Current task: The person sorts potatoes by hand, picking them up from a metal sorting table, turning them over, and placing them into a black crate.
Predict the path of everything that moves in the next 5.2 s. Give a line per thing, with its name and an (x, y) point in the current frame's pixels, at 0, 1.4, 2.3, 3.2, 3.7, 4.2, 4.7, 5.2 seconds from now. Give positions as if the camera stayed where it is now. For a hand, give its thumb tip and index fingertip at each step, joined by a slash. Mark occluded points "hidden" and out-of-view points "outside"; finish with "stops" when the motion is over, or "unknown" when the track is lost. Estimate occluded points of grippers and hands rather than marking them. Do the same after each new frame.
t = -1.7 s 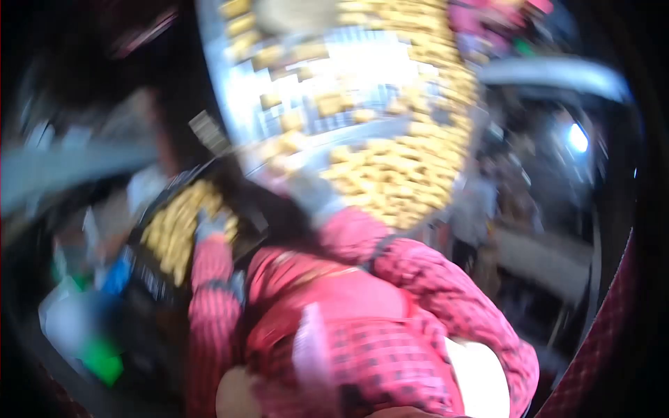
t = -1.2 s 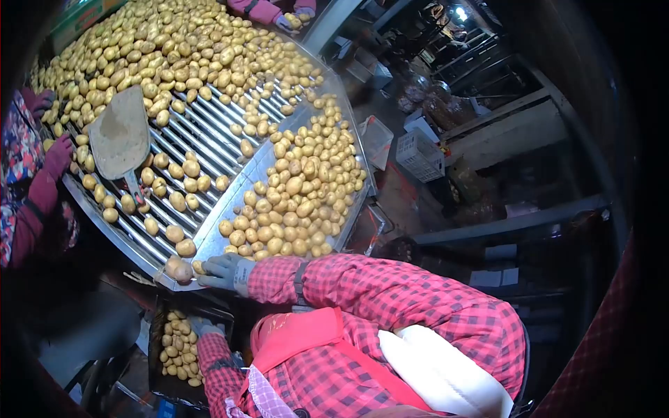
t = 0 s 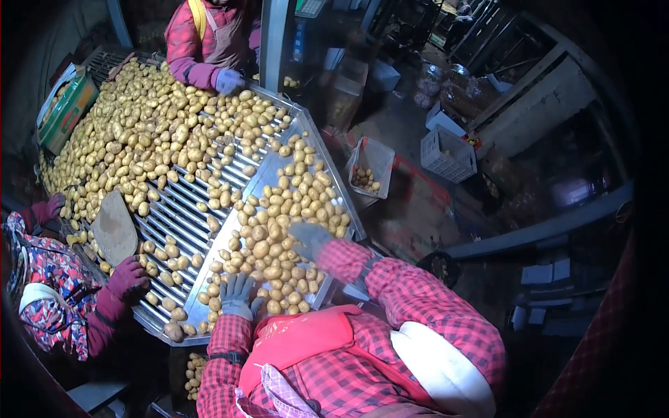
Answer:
left hand: (261, 300)/(249, 279) (232, 306)/(207, 293) (231, 307)/(206, 292) (232, 303)/(208, 290) (240, 302)/(229, 296) (234, 299)/(236, 297) (229, 299)/(251, 295) (221, 304)/(242, 296)
right hand: (291, 246)/(290, 230) (281, 268)/(282, 248) (282, 272)/(282, 246) (282, 288)/(270, 269) (271, 241)/(267, 228) (263, 248)/(246, 244) (246, 289)/(237, 277) (228, 282)/(225, 271)

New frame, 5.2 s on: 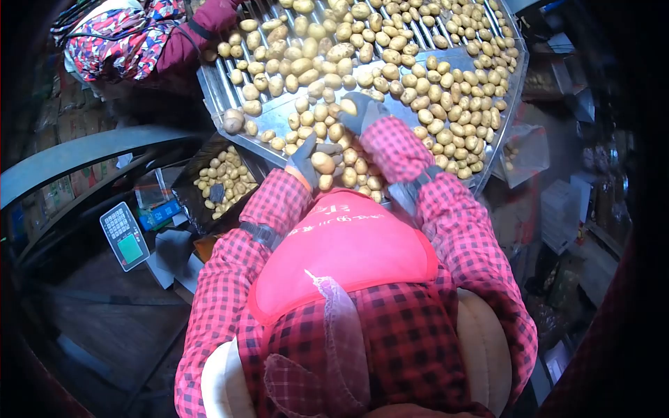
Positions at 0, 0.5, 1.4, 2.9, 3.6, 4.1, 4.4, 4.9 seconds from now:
large oval yellow potato: (348, 107) (359, 118) (381, 144) (381, 175) (429, 165) (480, 173) (551, 167) hidden
handful of yellow potatoes: (323, 163) (349, 150) (362, 154) (336, 171) (303, 164) (287, 160) stops
left hand: (309, 132)/(336, 141) (345, 126)/(358, 127) (371, 163)/(362, 145) (340, 139)/(354, 137) (327, 129)/(329, 123) (289, 132)/(299, 133) stops
right hand: (337, 118)/(342, 105) (349, 167)/(349, 135) (382, 139)/(378, 128) (392, 145)/(370, 156) (444, 152)/(436, 136) (511, 170)/(499, 159) (517, 153)/(513, 146) (403, 157)/(404, 141)

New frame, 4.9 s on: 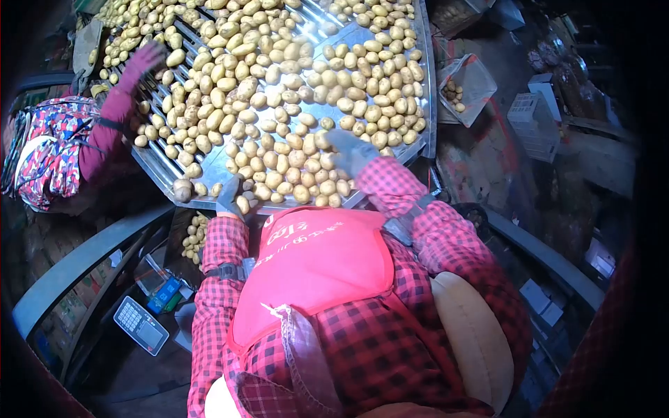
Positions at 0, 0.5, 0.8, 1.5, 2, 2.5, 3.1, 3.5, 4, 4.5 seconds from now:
handful of yellow potatoes: (243, 204) (296, 179) (314, 178) hidden hidden hidden hidden hidden hidden hidden
left hand: (234, 178)/(243, 176) (299, 149)/(310, 147) (319, 145)/(333, 150) (228, 135)/(240, 139) (234, 132)/(244, 138) (235, 130)/(246, 136) (235, 131)/(247, 136) (233, 129)/(245, 135) (231, 129)/(246, 133) (226, 134)/(242, 136)
right hand: (337, 154)/(331, 138) (371, 141)/(367, 132) (356, 142)/(358, 126) (376, 128)/(404, 103) (374, 133)/(394, 103) (375, 135)/(393, 103) (375, 134)/(393, 103) (353, 135)/(370, 104) (339, 179)/(354, 150) (357, 194)/(380, 168)

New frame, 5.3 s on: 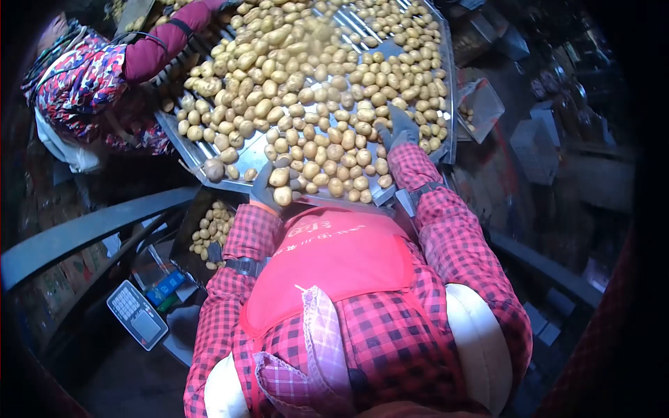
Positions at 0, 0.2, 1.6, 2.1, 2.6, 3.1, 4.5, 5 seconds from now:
handful of yellow potatoes: (281, 190) (289, 191) (321, 165) (320, 168) (321, 170) (318, 175) hidden hidden
left hand: (266, 162)/(290, 160) (283, 166)/(294, 158) (304, 137)/(334, 145) (303, 142)/(326, 149) (307, 141)/(331, 148) (306, 147)/(331, 155) (225, 223)/(221, 216) (312, 177)/(315, 160)
right hand: (377, 129)/(389, 108) (352, 130)/(356, 108) (369, 94)/(373, 76) (408, 94)/(409, 88) (424, 90)/(425, 84) (427, 98)/(431, 91) (362, 139)/(361, 124) (336, 189)/(341, 179)

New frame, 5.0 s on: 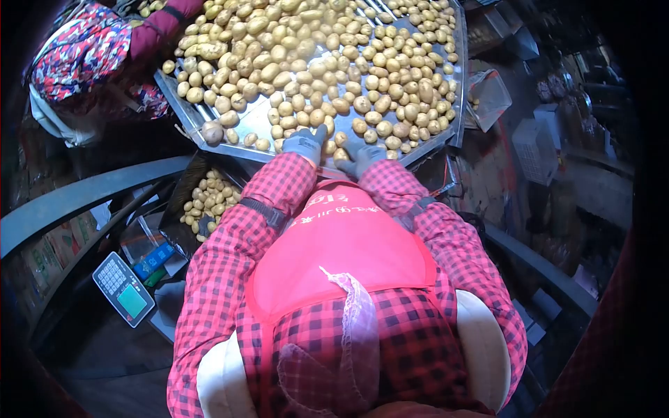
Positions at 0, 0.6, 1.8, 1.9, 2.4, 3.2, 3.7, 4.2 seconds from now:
small brownish potato: hidden (418, 150) (396, 131) (392, 129) (374, 118) hidden hidden hidden
left hand: (317, 145)/(320, 128) (324, 151)/(329, 135) (315, 143)/(314, 139) (318, 142)/(316, 134) (243, 196)/(256, 184) (218, 214)/(216, 215) (221, 225)/(211, 223) (181, 218)/(183, 211)
right hand: (341, 158)/(347, 150) (415, 130)/(407, 132) (400, 135)/(397, 122) (396, 138)/(390, 119) (373, 128)/(366, 115) (240, 161)/(221, 134) (260, 159)/(239, 136) (257, 160)/(238, 137)

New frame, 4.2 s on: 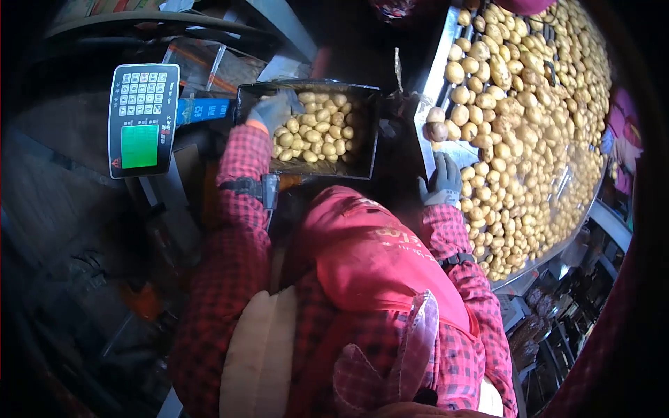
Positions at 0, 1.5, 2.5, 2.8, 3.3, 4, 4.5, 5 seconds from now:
handful of yellow potatoes: hidden hidden (461, 248) (467, 256) (470, 255) (487, 260) (479, 253) (457, 246)
left hand: (282, 110)/(289, 105) (483, 214)/(479, 210) (481, 232)/(475, 241) (477, 256)/(481, 250) (487, 232)/(481, 251) (501, 249)/(502, 250) (488, 244)/(483, 248) (468, 233)/(468, 238)
right hand: (422, 180)/(439, 153) (478, 232)/(481, 221) (521, 245)/(530, 246) (505, 247)/(509, 237) (520, 230)/(529, 223) (522, 239)/(530, 236) (508, 246)/(510, 232) (545, 223)/(540, 215)

